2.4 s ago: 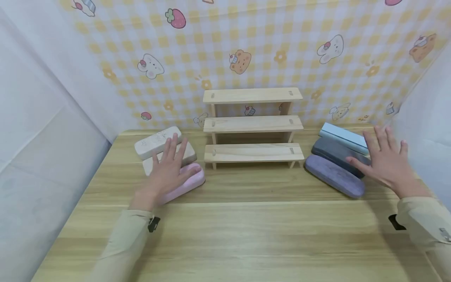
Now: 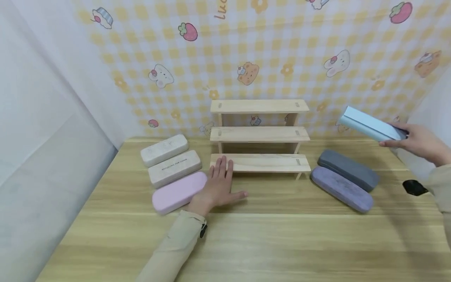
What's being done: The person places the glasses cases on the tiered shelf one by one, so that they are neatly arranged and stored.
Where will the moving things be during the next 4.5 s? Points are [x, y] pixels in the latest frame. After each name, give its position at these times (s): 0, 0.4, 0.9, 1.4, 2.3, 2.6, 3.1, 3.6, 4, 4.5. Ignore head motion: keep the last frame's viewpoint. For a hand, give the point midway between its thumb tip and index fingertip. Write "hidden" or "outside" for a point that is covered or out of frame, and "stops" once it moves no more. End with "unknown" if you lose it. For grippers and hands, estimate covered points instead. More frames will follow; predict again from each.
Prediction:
light blue glasses case: [371, 125] [364, 111] [317, 101] [278, 102] [241, 99] [236, 101] stops
right hand: [385, 131] [377, 114] [329, 103] [291, 102] [251, 97] [246, 99] [245, 99] [278, 90] [350, 136] [363, 160]

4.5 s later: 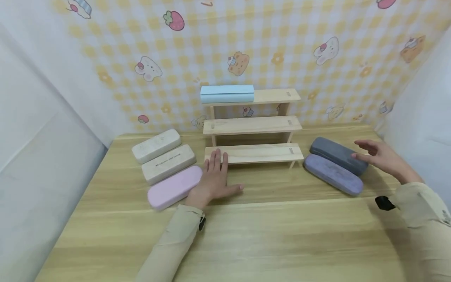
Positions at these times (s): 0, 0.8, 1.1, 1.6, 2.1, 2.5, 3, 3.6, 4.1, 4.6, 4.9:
dark gray glasses case: [339, 154] [341, 156] [340, 155] [340, 154] [349, 142] [350, 118] [323, 94] [292, 89] [285, 91] [280, 91] [280, 91]
right hand: [353, 148] [351, 159] [351, 160] [351, 159] [359, 145] [361, 119] [336, 93] [305, 86] [296, 86] [292, 84] [292, 84]

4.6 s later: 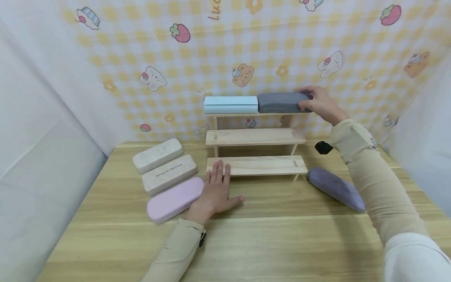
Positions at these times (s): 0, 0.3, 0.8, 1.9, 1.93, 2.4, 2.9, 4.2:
right hand: [296, 95] [296, 95] [296, 96] [316, 99] [318, 100] [345, 133] [354, 169] [343, 188]

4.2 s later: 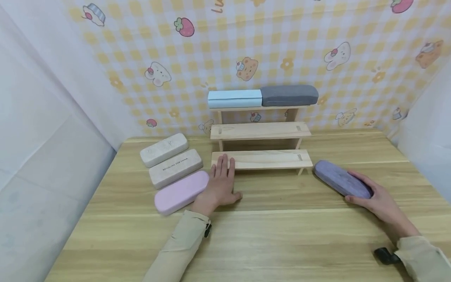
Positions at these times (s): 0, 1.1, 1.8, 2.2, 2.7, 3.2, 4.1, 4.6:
purple glasses case: [342, 180] [327, 154] [271, 132] [257, 126] [241, 128] [236, 127] stops
right hand: [348, 182] [334, 155] [275, 132] [262, 127] [246, 127] [240, 126] [236, 126] [236, 126]

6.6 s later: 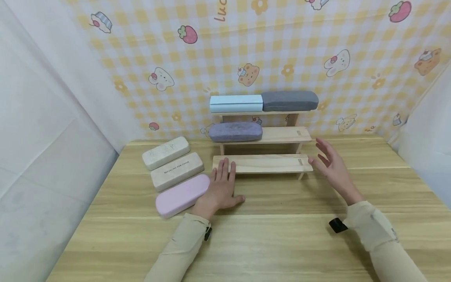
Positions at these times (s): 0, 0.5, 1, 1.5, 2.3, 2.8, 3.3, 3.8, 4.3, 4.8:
right hand: [312, 148] [307, 157] [299, 161] stops

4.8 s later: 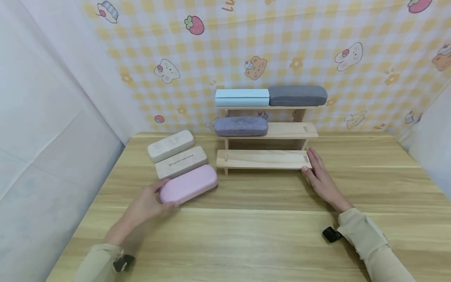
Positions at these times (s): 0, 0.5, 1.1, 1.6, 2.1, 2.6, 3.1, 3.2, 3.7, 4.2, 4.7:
pink glasses case: [188, 186] [191, 172] [204, 151] [224, 134] [254, 125] [277, 121] [293, 123] [296, 124] [302, 125] stops
left hand: [170, 193] [171, 180] [182, 158] [203, 139] [233, 127] [258, 123] [274, 122] [276, 123] [283, 125] stops

